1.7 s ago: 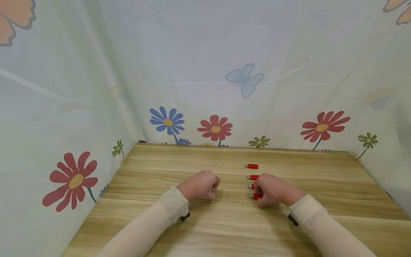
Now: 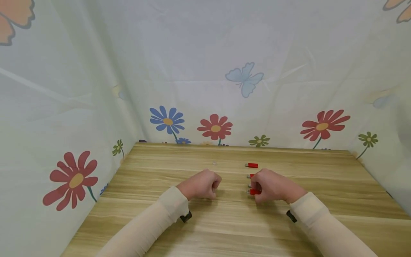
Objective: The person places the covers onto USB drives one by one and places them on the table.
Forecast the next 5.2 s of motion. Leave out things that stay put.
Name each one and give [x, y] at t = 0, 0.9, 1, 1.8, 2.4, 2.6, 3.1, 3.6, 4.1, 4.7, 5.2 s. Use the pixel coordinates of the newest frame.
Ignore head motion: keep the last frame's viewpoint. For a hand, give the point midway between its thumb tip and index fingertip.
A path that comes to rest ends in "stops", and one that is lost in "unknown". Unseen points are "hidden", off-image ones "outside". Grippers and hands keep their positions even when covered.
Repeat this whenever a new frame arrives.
red USB drive: [255, 192] [252, 189] [252, 189] [250, 189] [247, 189] stops
clear plastic USB cover: hidden [218, 188] [220, 188] [227, 188] [231, 189] [232, 189] [234, 188] stops
left hand: [217, 191] [221, 188] [222, 188] [230, 189] [233, 189] [233, 189] [235, 189] [236, 189] stops
right hand: [258, 193] [254, 190] [254, 190] [251, 190] [248, 190] stops

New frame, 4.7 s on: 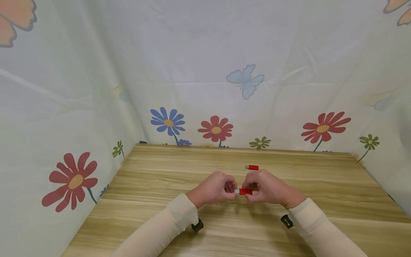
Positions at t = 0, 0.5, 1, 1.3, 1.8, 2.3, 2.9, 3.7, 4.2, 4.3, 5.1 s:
clear plastic USB cover: [236, 191] [238, 191] [239, 190] [240, 187] [242, 192] [242, 197] stops
left hand: [238, 192] [239, 192] [240, 191] [241, 188] [244, 191] [244, 196] [244, 197] [243, 196] [242, 196] [242, 196] [227, 179]
right hand: [246, 193] [246, 193] [246, 192] [248, 189] [250, 192] [250, 198] [250, 197] [251, 197] [251, 197] [251, 197] [255, 185]

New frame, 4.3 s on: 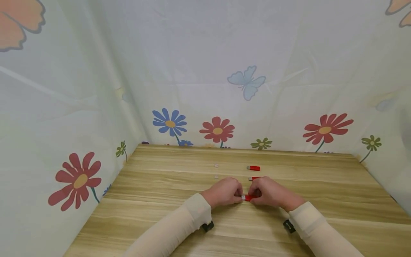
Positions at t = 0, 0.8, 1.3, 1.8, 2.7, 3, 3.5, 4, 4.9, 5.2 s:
clear plastic USB cover: hidden hidden hidden hidden hidden hidden hidden [222, 183] [229, 184] [233, 185]
left hand: [243, 197] [228, 179] [217, 182] [216, 183] [216, 185] [218, 184] [218, 182] [224, 182] [232, 184] [236, 185]
right hand: [252, 197] [256, 186] [257, 187] [256, 187] [260, 189] [260, 189] [260, 185] [255, 185] [249, 185] [248, 186]

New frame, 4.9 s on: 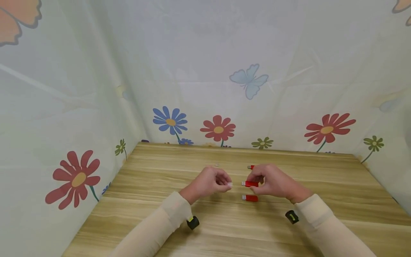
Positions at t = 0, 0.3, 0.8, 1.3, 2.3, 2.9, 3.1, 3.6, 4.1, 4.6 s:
clear plastic USB cover: [230, 184] [234, 185] [236, 185] [236, 185] [238, 186] [238, 187] [237, 187] [238, 184] [241, 185] [243, 186]
left hand: [233, 184] [237, 185] [238, 185] [239, 185] [241, 187] [240, 188] [241, 187] [242, 186] stops

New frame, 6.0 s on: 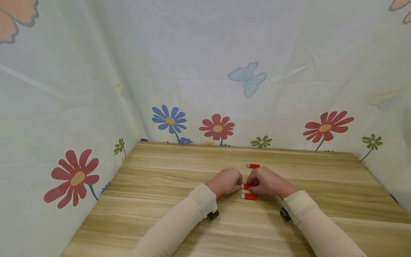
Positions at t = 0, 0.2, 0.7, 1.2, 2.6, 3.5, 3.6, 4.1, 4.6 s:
left hand: [242, 185] [243, 185] [243, 186] [241, 185] [216, 172] stops
right hand: [249, 186] [249, 186] [250, 186] [251, 184] [256, 177] stops

